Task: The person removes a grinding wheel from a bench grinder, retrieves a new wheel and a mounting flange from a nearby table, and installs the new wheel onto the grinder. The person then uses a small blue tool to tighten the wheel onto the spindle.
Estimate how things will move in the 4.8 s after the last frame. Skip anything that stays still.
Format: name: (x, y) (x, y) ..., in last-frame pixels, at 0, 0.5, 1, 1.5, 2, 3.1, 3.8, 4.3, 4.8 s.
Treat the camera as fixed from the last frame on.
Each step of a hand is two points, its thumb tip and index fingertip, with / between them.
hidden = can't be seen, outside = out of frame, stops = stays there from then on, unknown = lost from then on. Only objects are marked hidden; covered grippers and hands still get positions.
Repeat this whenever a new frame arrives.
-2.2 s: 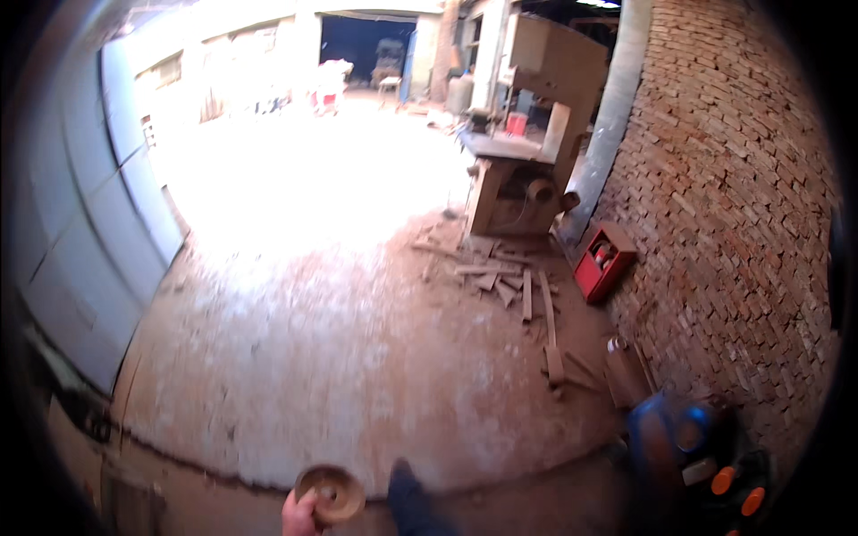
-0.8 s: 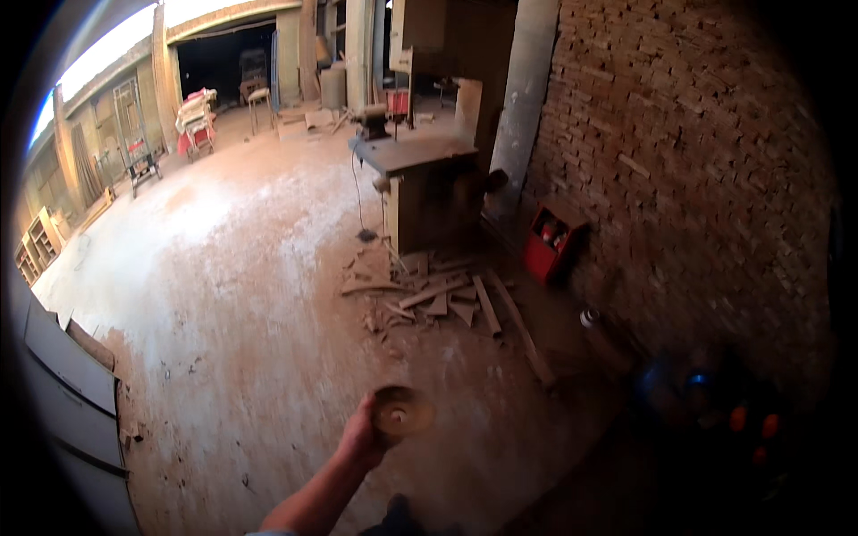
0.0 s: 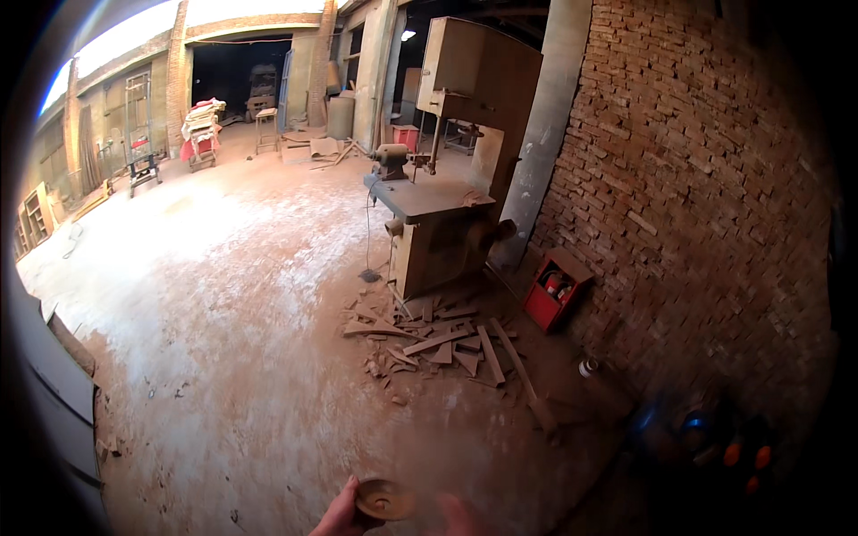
metal cup grinding wheel: (383, 501) (286, 421) (255, 287) (285, 217) (319, 182) (350, 187) (345, 176) (363, 175) (368, 175)
small blue tool: hidden hidden hidden hidden hidden (431, 165) (434, 169) (375, 152) (366, 153)
left hand: (356, 481)/(383, 487) (269, 412)/(295, 423) (236, 288)/(254, 297) (278, 213)/(288, 224) (314, 177)/(321, 178) (411, 167)/(415, 169) (437, 170)/(439, 172) (380, 161)/(377, 163) (370, 164)/(367, 165)
right hand: (425, 531)/(442, 495) (297, 442)/(295, 418) (259, 292)/(269, 272) (295, 208)/(300, 208) (321, 185)/(323, 189) (349, 183)/(349, 190) (342, 174)/(344, 178) (362, 175)/(366, 177) (371, 177)/(376, 176)

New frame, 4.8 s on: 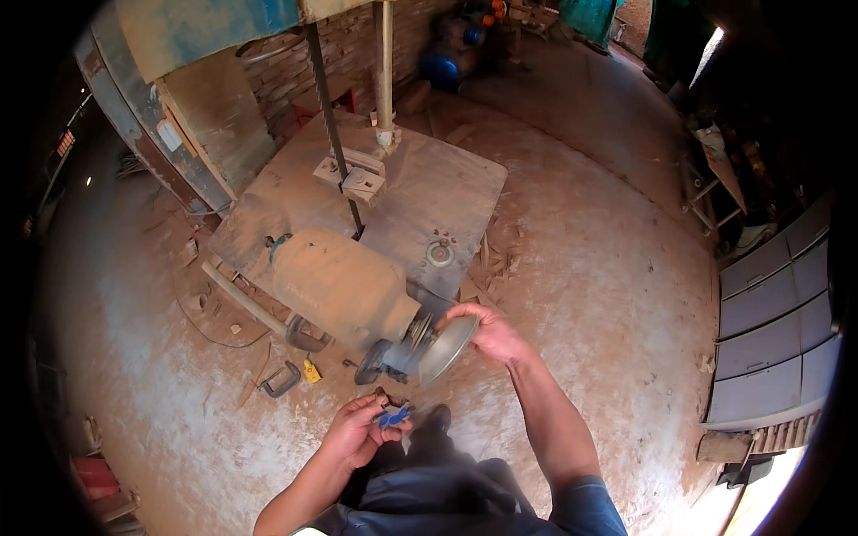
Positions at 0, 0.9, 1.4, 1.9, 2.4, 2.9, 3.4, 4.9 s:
metal cup grinding wheel: (448, 350) (441, 346) (438, 339) stops
small blue tool: (393, 418) (400, 403) (403, 409) (408, 397) (409, 391) (411, 390) (412, 390) (370, 432)
left hand: (380, 400)/(393, 403) (381, 395)/(406, 396) (377, 391)/(403, 393) (406, 402)/(416, 388) (412, 398)/(417, 388) (417, 399)/(417, 387) (415, 397)/(417, 385) (351, 428)/(359, 423)
right hand: (452, 330)/(445, 317) (447, 328)/(439, 313) (449, 325)/(443, 311) (441, 325)/(438, 309) (442, 326)/(437, 309) (443, 326)/(438, 307) (449, 326)/(447, 303) (484, 325)/(486, 316)

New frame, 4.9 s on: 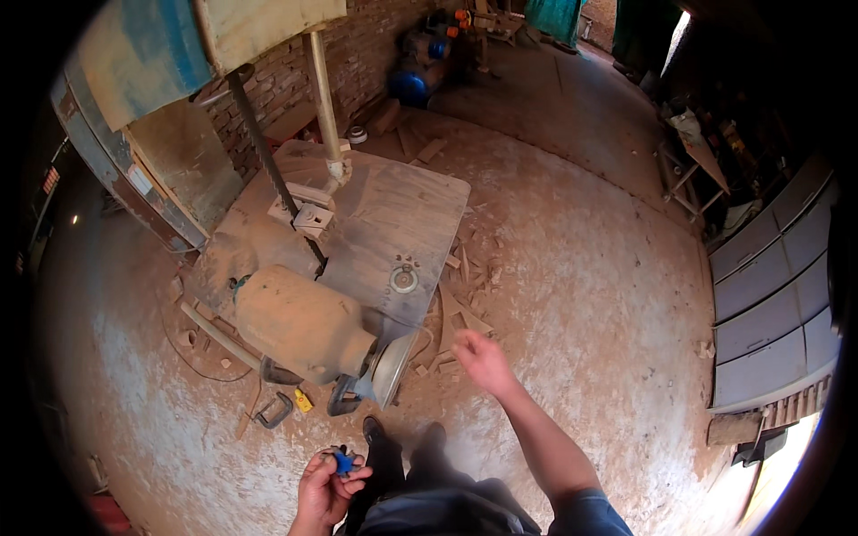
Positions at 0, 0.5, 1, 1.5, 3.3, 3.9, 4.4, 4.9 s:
small blue tool: (342, 462) (300, 492) (295, 477) (294, 475) (303, 468) (262, 427) (244, 327) (241, 300)
round metal mounting flange: (404, 279) (404, 279) (397, 281) (416, 280) (402, 371) hidden hidden hidden
left hand: (329, 458)/(336, 453) (287, 489)/(294, 484) (285, 476)/(288, 472) (282, 473)/(286, 468) (294, 467)/(301, 464) (249, 422)/(256, 420) (239, 329)/(240, 321) (238, 306)/(238, 295)
right hand: (456, 348)/(458, 338) (407, 284)/(399, 267) (406, 292)/(403, 275) (410, 282)/(418, 273) (386, 383)/(392, 359) (455, 397)/(447, 392) (460, 413)/(454, 403) (432, 405)/(432, 389)

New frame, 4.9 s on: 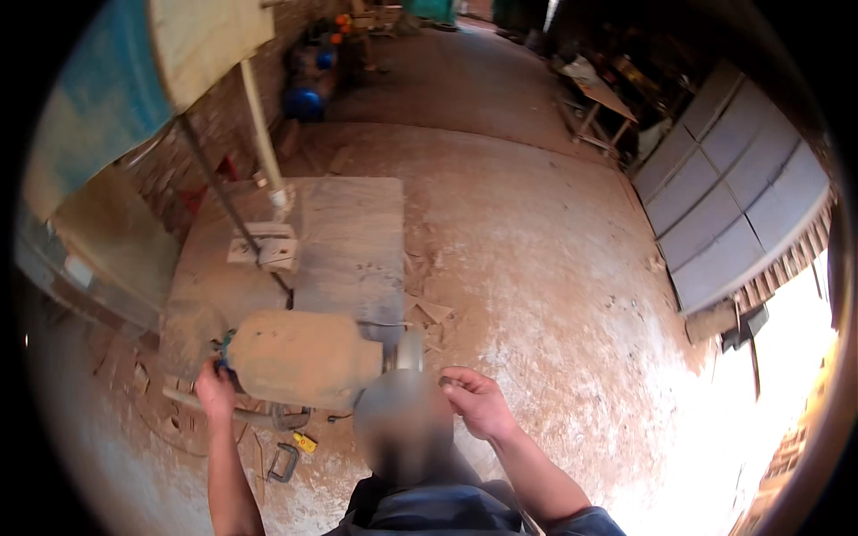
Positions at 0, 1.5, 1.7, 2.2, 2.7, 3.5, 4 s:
left hand: (219, 369)/(215, 358) (202, 341)/(212, 349) (207, 339)/(216, 346) (205, 335)/(213, 342) (203, 334)/(213, 337) stops
right hand: (448, 389)/(441, 375) (423, 378)/(418, 361) (425, 375)/(419, 362) (416, 371)/(411, 363) (410, 361)/(414, 373) (410, 374)/(408, 360) (416, 364)/(409, 368)

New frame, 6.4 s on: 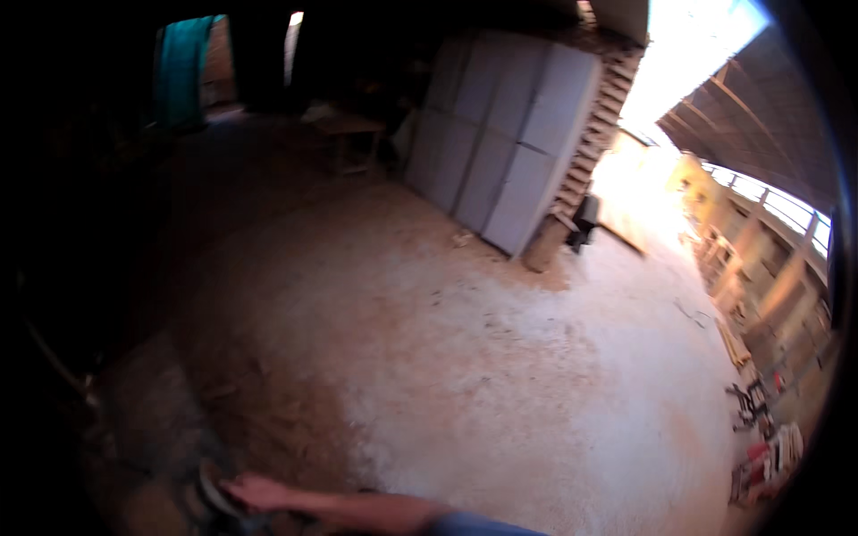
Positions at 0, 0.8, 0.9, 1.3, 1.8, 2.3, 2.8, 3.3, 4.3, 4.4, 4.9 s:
right hand: (224, 484)/(226, 484) (233, 485)/(247, 496) (232, 489)/(243, 490) (240, 506)/(241, 500) (235, 498)/(237, 489) (243, 497)/(241, 486) (247, 490)/(241, 483) (252, 493)/(250, 483) (240, 498)/(235, 485) (239, 499)/(236, 487) (240, 507)/(229, 483)

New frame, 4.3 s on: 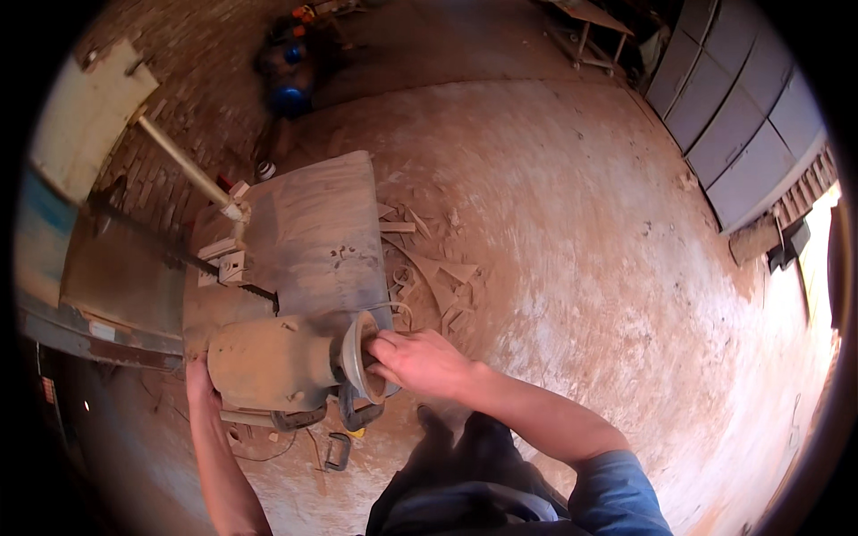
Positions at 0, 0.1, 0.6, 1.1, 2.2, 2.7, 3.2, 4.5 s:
metal cup grinding wheel: (362, 358) (362, 358) (362, 358) (366, 359) (368, 375) (368, 375) hidden hidden
black power plug with cord: hidden hidden hidden (376, 401) (376, 401) (376, 401) (378, 399) (359, 415)
left hand: (208, 347)/(217, 343) (209, 348)/(218, 344) (213, 352)/(220, 346) (216, 348)/(221, 344) (389, 534)/(389, 530) (361, 494)/(360, 493) (367, 437)/(358, 443) (350, 423)/(349, 417)
right hand: (377, 369)/(380, 352) (374, 370)/(380, 354) (370, 380)/(373, 346) (365, 381)/(383, 348) (472, 469)/(472, 464) (420, 425)/(419, 423) (391, 397)/(385, 387) (363, 415)/(363, 415)

